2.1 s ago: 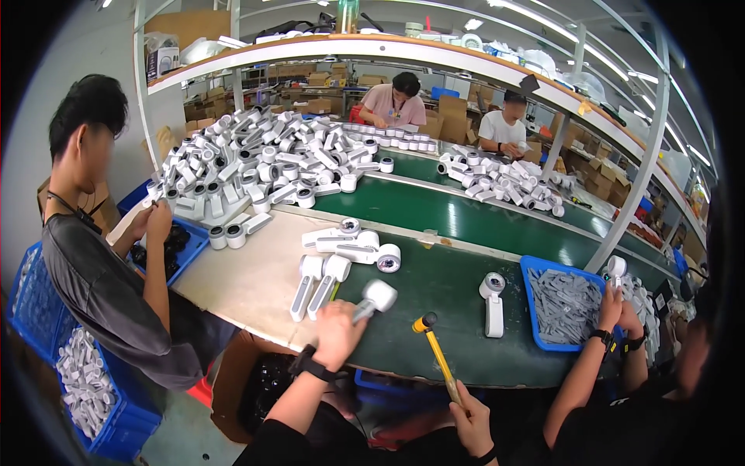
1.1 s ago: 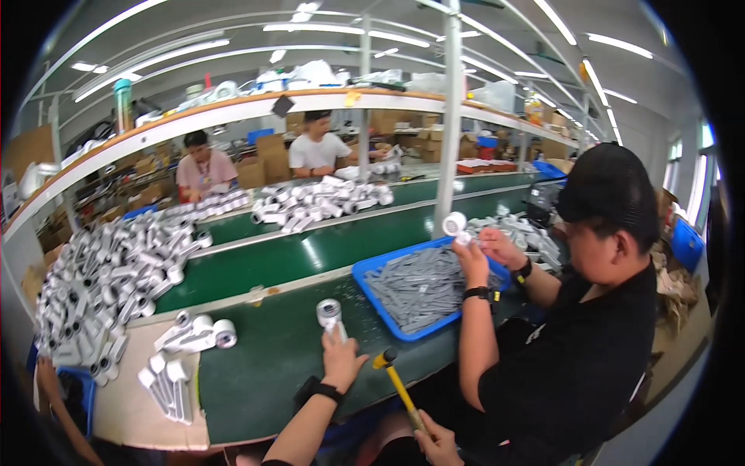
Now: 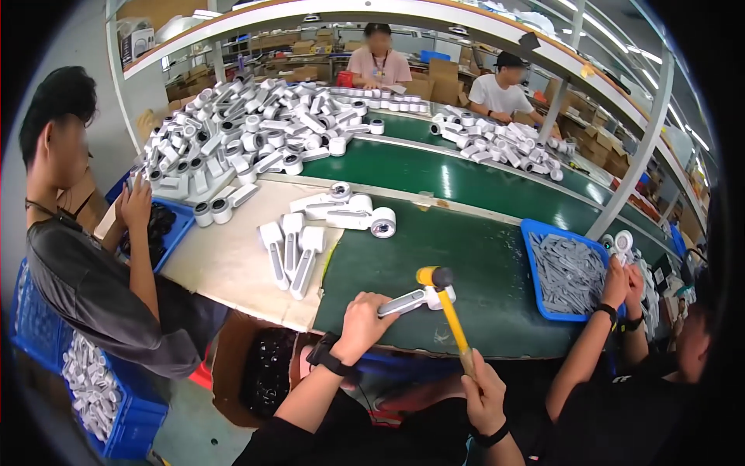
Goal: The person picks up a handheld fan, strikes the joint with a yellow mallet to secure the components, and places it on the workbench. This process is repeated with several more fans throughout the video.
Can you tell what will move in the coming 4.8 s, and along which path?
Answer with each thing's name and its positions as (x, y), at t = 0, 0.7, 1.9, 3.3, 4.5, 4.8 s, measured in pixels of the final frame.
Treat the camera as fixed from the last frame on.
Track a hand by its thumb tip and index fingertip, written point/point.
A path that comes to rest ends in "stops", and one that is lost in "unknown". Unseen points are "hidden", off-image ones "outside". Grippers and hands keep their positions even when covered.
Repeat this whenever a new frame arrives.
yellow mallet: (452, 317) (422, 327) (438, 327) (409, 320) (422, 316) (419, 312)
white handheld fan: (417, 301) (417, 297) (417, 299) (387, 296) (391, 293) (391, 287)
left hand: (394, 315)/(390, 304) (392, 317)/(384, 305) (387, 320)/(379, 309) (369, 320)/(361, 309) (371, 316)/(364, 305) (376, 312)/(366, 297)
right hand: (460, 381)/(466, 352) (454, 379)/(455, 351) (462, 378)/(466, 350) (438, 371)/(438, 343) (443, 364)/(447, 338) (445, 365)/(446, 339)

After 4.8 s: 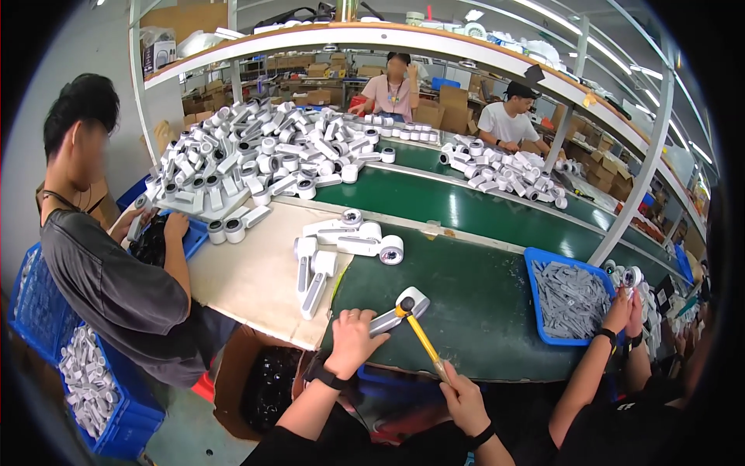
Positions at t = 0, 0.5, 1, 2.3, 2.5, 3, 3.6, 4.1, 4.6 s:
yellow mallet: (421, 337) (447, 359) (465, 334) (452, 306) (453, 303) (477, 319) (514, 379) (481, 387) (479, 359)
white handheld fan: (396, 313) (326, 274) (303, 266) stops
white handheld fan: hidden hidden hidden (500, 299) (500, 299) (500, 299) (485, 288) (440, 322) (436, 333)
left hand: (380, 336)/(372, 321) (323, 292)/(319, 278) (359, 297)/(360, 288) (460, 321)/(446, 323) (460, 323)/(446, 323) (450, 312)/(450, 307) (487, 328)/(487, 315) (415, 333)/(417, 319) (418, 347)/(414, 336)
right hand: (444, 388)/(447, 363) (457, 401)/(465, 380) (458, 379)/(465, 357) (436, 349)/(453, 327) (435, 349)/(454, 326) (454, 364)/(471, 341) (475, 427)/(501, 402) (454, 432)/(480, 405) (473, 416)/(491, 389)

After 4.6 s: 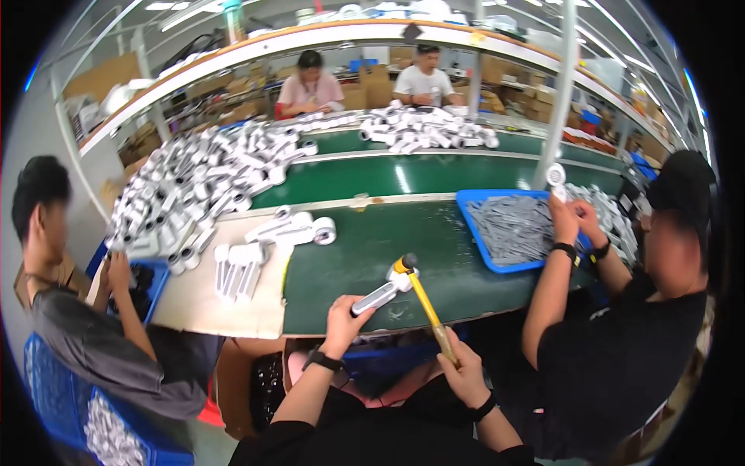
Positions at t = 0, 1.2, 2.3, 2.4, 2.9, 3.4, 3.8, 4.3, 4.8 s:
yellow mallet: (426, 304) (402, 314) (412, 319) (413, 310) (416, 311) (405, 316) (384, 309) (381, 303) (365, 319)
white handheld fan: (382, 292) (385, 292) (387, 292) (385, 291) (376, 291) (352, 284) (357, 286) stops
left hand: (371, 310)/(365, 301) (373, 312)/(366, 306) (375, 312)/(368, 304) (371, 313)/(364, 303) (355, 310)/(350, 299) (335, 304)/(327, 296) (345, 305)/(338, 299) stops
right hand: (441, 359)/(448, 329) (434, 361)/(432, 330) (440, 362)/(438, 336) (442, 356)/(441, 330) (433, 354)/(434, 327) (426, 362)/(429, 334) (418, 351)/(414, 323) (414, 344)/(410, 318) (406, 356)/(398, 330)

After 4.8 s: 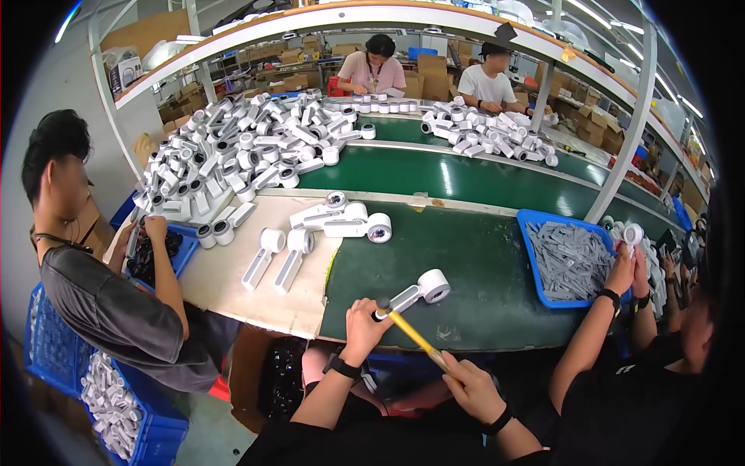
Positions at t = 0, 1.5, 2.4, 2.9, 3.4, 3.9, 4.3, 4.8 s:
yellow mallet: (412, 334) (442, 338) (432, 289) (436, 289) (435, 289) (436, 289) (434, 284) (434, 283)
white handheld fan: (412, 296) (306, 262) stops
left hand: (392, 315)/(384, 309) (297, 283)/(294, 280) (389, 311)/(371, 322) (395, 316)/(377, 322) (393, 312)/(376, 315) (396, 312)/(378, 313) (396, 297)/(381, 292) (409, 273)/(400, 277)
right hand: (446, 380)/(445, 352) (445, 384)/(456, 358) (429, 318)/(428, 302) (432, 319)/(431, 303) (431, 317)/(429, 303) (433, 311)/(430, 300) (429, 305)/(426, 303) (429, 302)/(428, 306)

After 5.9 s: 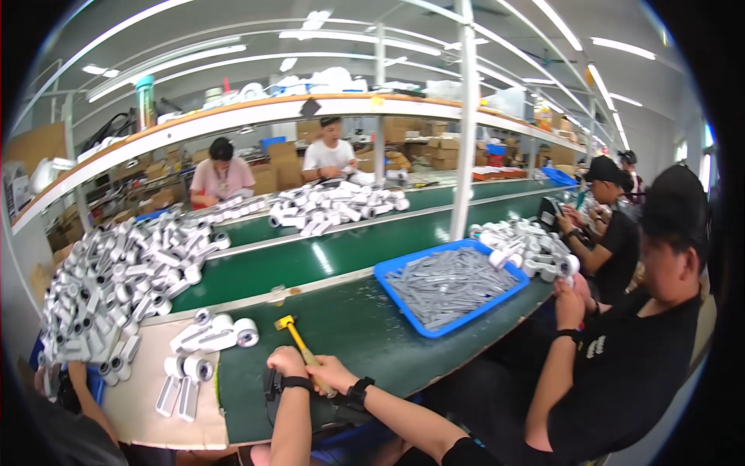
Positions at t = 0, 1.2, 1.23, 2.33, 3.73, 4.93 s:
yellow mallet: (302, 348) (286, 339) (285, 338) (287, 337) (397, 384) (361, 376)
white handheld fan: hidden hidden hidden (367, 322) (337, 355) (332, 358)
left hand: (284, 353)/(284, 357) (287, 353)/(284, 357) (287, 353)/(284, 357) (288, 352)/(285, 358) (333, 380)/(327, 367) (327, 379)/(318, 372)
right hand: (305, 366)/(305, 369) (287, 356)/(288, 362) (287, 356)/(288, 362) (287, 355)/(287, 360) (411, 425)/(412, 401) (396, 421)/(386, 396)

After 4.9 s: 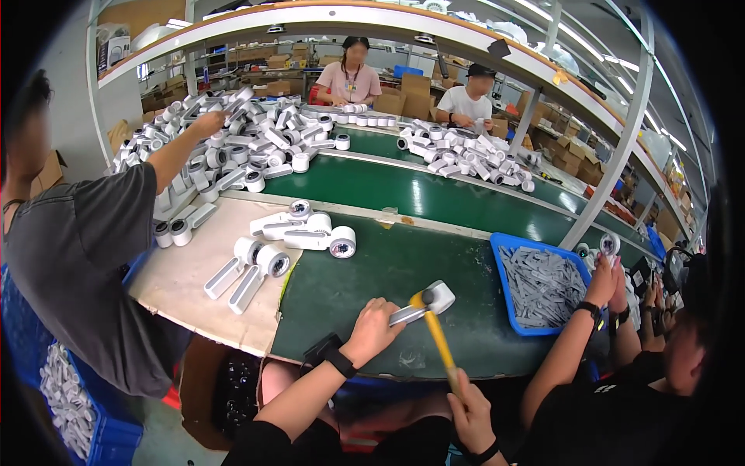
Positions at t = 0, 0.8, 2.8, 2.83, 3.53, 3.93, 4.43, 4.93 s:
yellow mallet: (440, 339) (431, 333) (416, 330) (410, 331) (398, 334) (400, 333) (377, 351) (363, 364)
white handheld fan: (419, 306) (411, 310) (368, 312) (370, 312) (373, 312) (375, 310) (369, 317) (371, 320)
left hand: (400, 325)/(396, 313) (389, 330)/(381, 318) (359, 329)/(347, 320) (360, 329)/(349, 320) (360, 327)/(351, 319) (361, 327)/(351, 320) (350, 340)/(338, 331) (348, 338)/(335, 330)
right hand: (445, 399)/(453, 371) (441, 395)/(448, 366) (429, 393)/(438, 363) (428, 392)/(437, 362) (426, 394)/(429, 365) (424, 395)/(429, 365) (415, 404)/(412, 375) (408, 413)/(401, 387)

